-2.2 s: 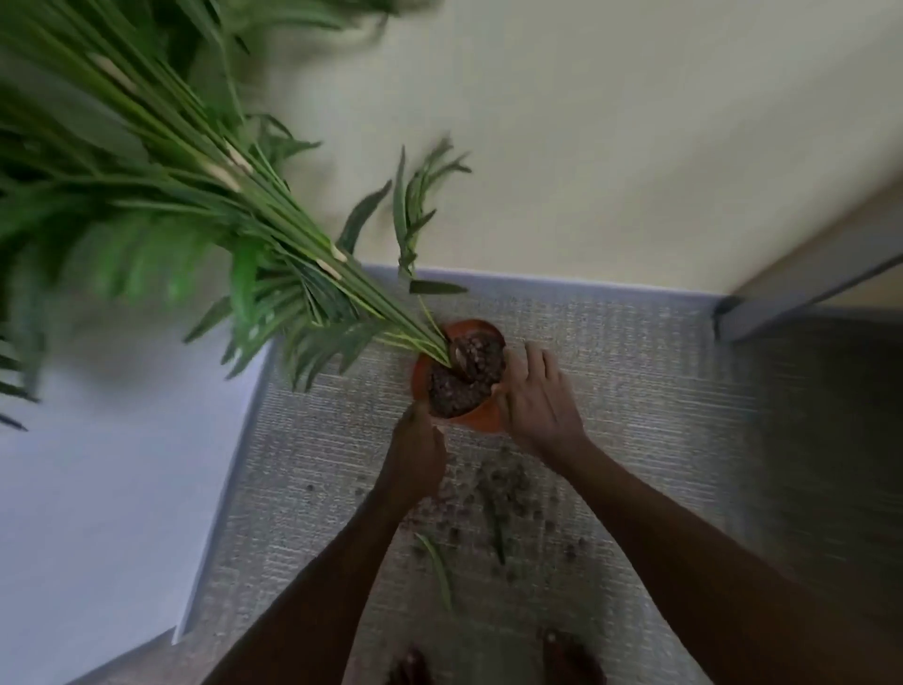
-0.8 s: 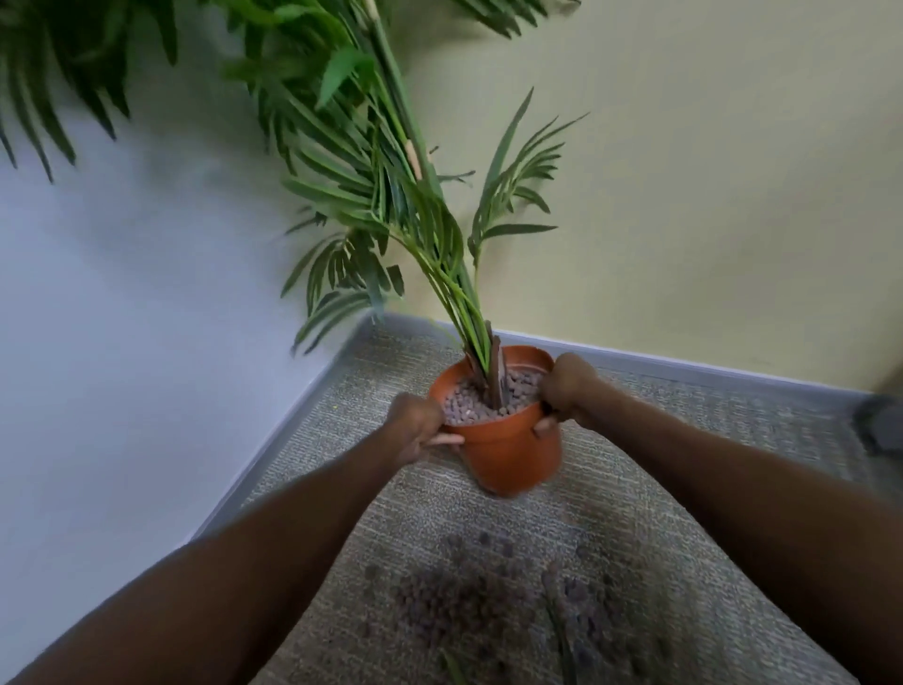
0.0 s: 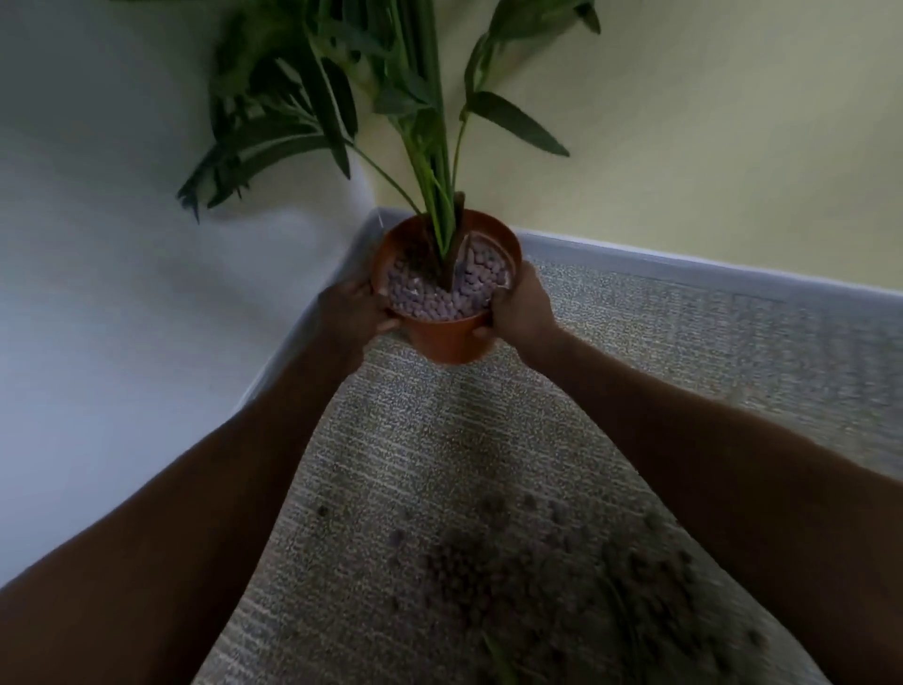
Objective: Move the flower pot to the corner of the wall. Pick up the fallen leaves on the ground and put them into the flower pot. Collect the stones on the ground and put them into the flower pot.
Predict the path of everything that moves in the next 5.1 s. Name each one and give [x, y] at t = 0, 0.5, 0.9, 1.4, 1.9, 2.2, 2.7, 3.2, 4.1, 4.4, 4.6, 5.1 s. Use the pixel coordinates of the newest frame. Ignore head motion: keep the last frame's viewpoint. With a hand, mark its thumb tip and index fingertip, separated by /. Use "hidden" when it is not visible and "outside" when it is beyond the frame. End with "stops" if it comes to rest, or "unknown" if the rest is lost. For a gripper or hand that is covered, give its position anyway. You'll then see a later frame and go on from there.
light green loose leaf: [498, 660] [498, 660] [498, 660] outside [489, 412] [399, 309] [425, 309] [409, 301] stops
dark green loose leaf: [622, 621] [622, 621] [622, 621] [636, 627] [562, 453] [547, 297] [491, 266] stops
bunch of small brown stones: [508, 579] [508, 579] [508, 579] [508, 579] [508, 579] [508, 579] [508, 579] [508, 579] [508, 579] [508, 579] [598, 583] [588, 593]
left hand: [396, 299]/[395, 281] [448, 417]/[442, 425] [504, 599]/[502, 584] [499, 642]/[499, 622] [454, 456]/[450, 446] [418, 361]/[418, 355] [418, 288]/[415, 291] [465, 445]/[470, 453] outside outside outside [575, 631]/[610, 569]
right hand: [495, 285]/[505, 268] [579, 459]/[583, 473] [597, 617]/[632, 581] [617, 583]/[626, 562] [609, 425]/[607, 433] [600, 317]/[587, 325] [487, 340]/[475, 264] [660, 515]/[654, 485] outside outside/[771, 646] outside/[709, 609] [620, 679]/[621, 568]

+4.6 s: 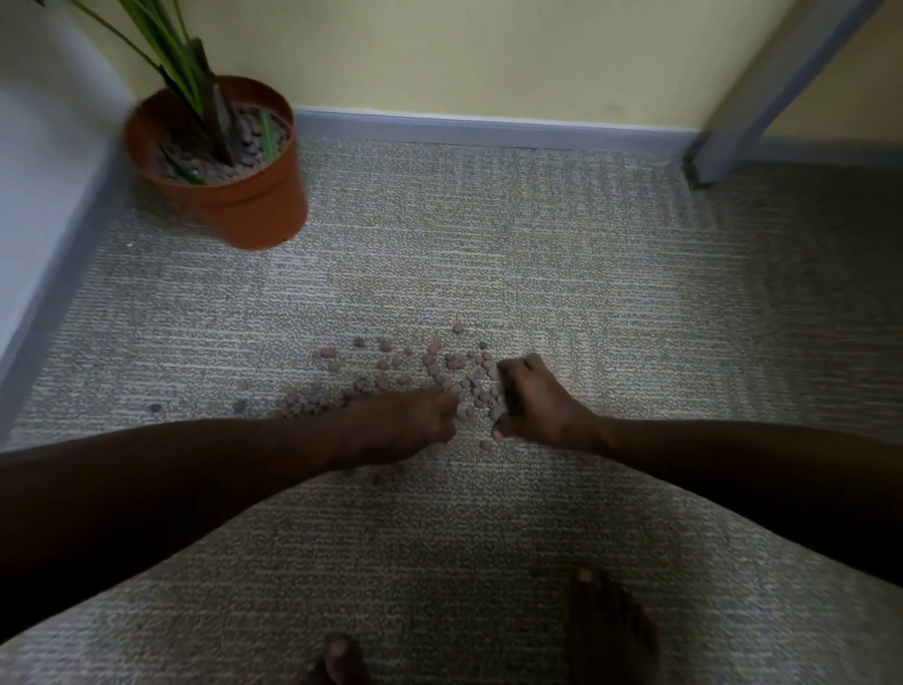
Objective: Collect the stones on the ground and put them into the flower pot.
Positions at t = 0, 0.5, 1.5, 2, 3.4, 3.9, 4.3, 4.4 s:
bunch of small brown stones: [423, 384] [423, 400] [413, 392] [401, 373] [364, 404] stops
left hand: [453, 436]/[444, 433] [403, 414]/[421, 361] [399, 399]/[403, 403] [378, 384]/[387, 373] [188, 205]/[187, 202] [361, 373]/[365, 369] [383, 356]/[383, 350] [384, 350]/[382, 343]
right hand: [495, 438]/[499, 370] [440, 432]/[430, 358] [415, 393]/[420, 393] [429, 386]/[419, 384] [266, 173]/[258, 174] [450, 423]/[445, 423] [535, 582]/[508, 554] [527, 564]/[523, 553]

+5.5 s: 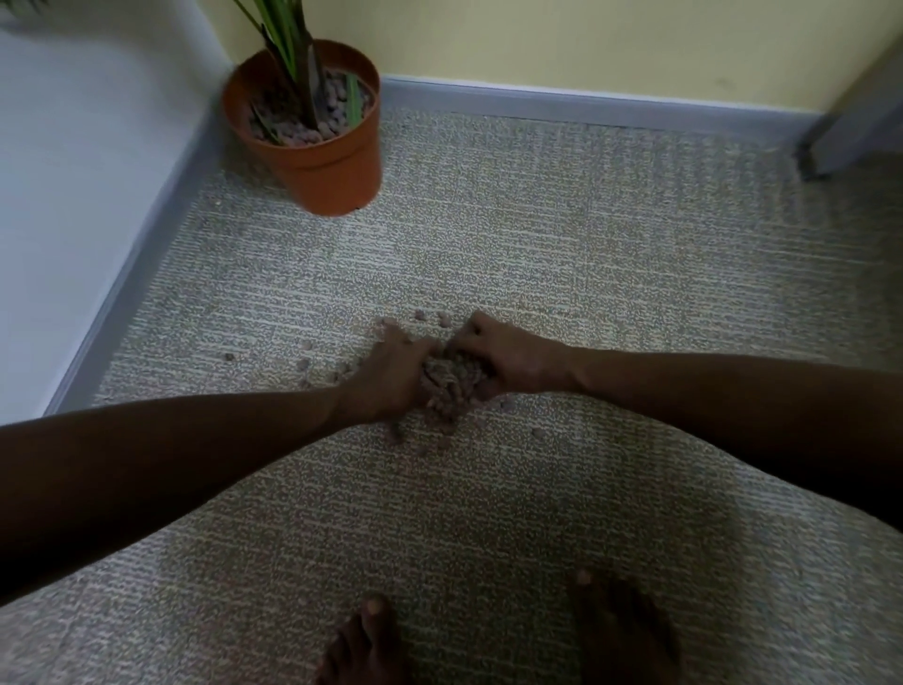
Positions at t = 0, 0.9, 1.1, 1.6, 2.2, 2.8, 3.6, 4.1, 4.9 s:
bunch of small brown stones: [447, 381] [431, 367] [428, 365] [422, 358] [391, 301] [287, 99] [394, 391] [394, 391] [403, 389]
left hand: [434, 395]/[437, 352] [420, 369]/[410, 369] [399, 373]/[407, 368] [406, 358]/[409, 352] [375, 296]/[371, 290] [269, 69]/[289, 68] [254, 366]/[259, 367] [332, 371]/[326, 359] [390, 411]/[389, 365]
right hand: [474, 399]/[447, 347] [436, 373]/[439, 363] [444, 376]/[443, 366] [443, 372]/[444, 372] [413, 321]/[413, 311] [292, 74]/[282, 75] [421, 319]/[417, 307] [385, 331]/[377, 333] [423, 386]/[393, 353]

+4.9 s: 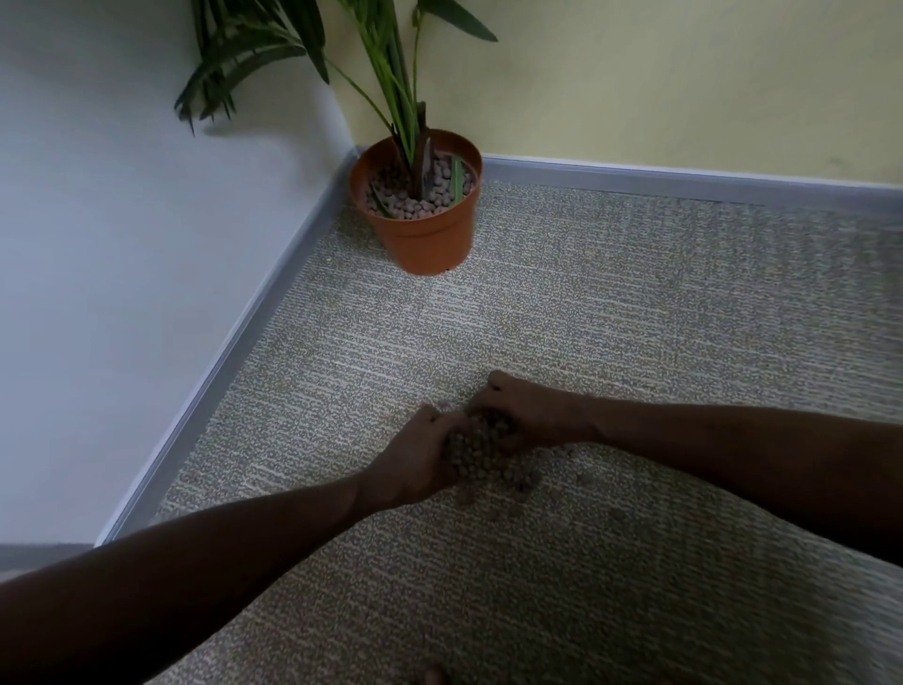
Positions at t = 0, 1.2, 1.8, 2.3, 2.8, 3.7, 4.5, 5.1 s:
bunch of small brown stones: [480, 449] [469, 410] [437, 254] [414, 188] [489, 458] [502, 458] [496, 454] [485, 452]
left hand: [466, 470]/[468, 424] [450, 412]/[451, 410] [410, 241]/[408, 238] [386, 167]/[413, 156] [400, 404]/[385, 399] [495, 505]/[481, 502] [493, 499]/[483, 438] [488, 457]/[485, 440]
right hand: [500, 449]/[472, 412] [496, 402]/[496, 400] [471, 268]/[466, 264] [423, 157]/[423, 152] [550, 365]/[557, 354] [566, 488]/[557, 470] [508, 472]/[492, 422] [489, 471]/[478, 423]

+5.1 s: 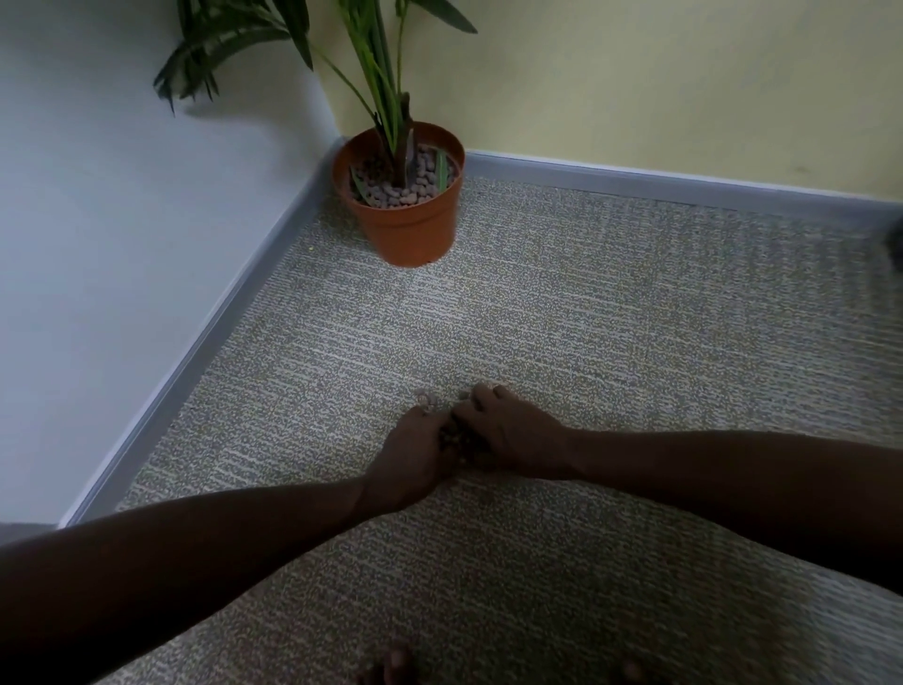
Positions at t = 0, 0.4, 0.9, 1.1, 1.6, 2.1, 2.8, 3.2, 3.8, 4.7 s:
bunch of small brown stones: [460, 439] [467, 435] [463, 414] [463, 400] [466, 395] [419, 205] [463, 440] [463, 440] [461, 436] [450, 422]
left hand: [461, 442]/[459, 426] [463, 448]/[454, 428] [455, 437]/[451, 424] [454, 423]/[449, 419] [448, 415]/[446, 411] [402, 194]/[402, 193] [371, 267]/[381, 278] [434, 423]/[435, 430] [454, 472]/[449, 417] [444, 438]/[445, 433]
right hand: [462, 456]/[453, 410] [471, 427]/[473, 415] [479, 412]/[479, 407] [471, 389]/[476, 389] [488, 385]/[486, 390] [423, 199]/[426, 198] [455, 246]/[452, 260] [468, 412]/[466, 408] [486, 458]/[462, 402] [466, 430]/[452, 420]

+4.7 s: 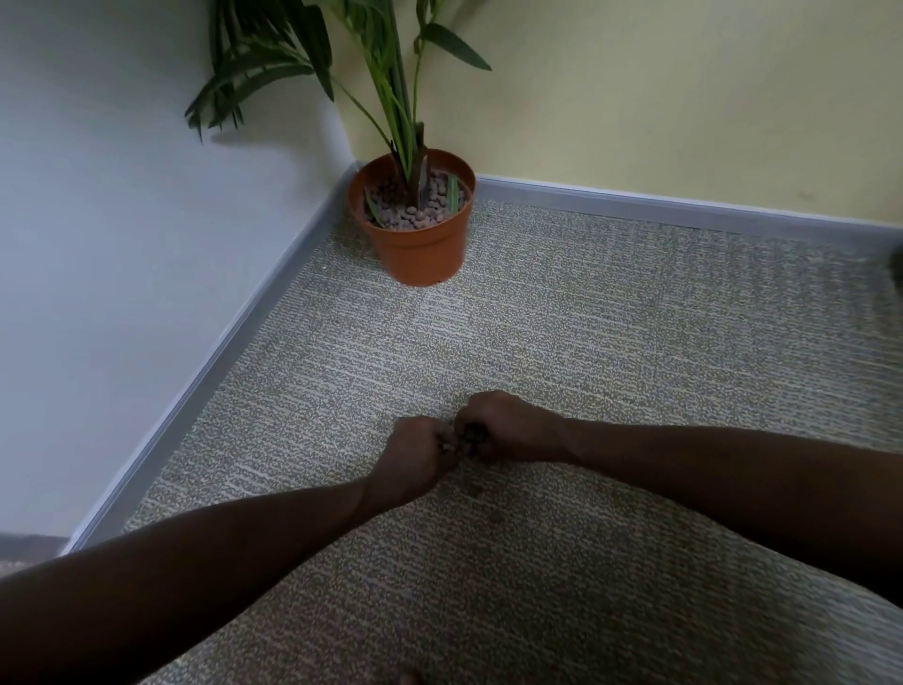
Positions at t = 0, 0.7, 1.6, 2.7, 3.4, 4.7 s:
bunch of small brown stones: [459, 441] [460, 439] [445, 400] [468, 451] [468, 451] [456, 454]
left hand: [454, 456]/[455, 451] [445, 459]/[450, 459] [431, 404]/[431, 395] [380, 290]/[382, 305] [440, 508]/[411, 447] [457, 468]/[464, 437]
right hand: [476, 449]/[462, 438] [479, 444]/[463, 437] [462, 395]/[458, 392] [449, 216]/[450, 232] [511, 414]/[517, 397] [458, 474]/[466, 445]

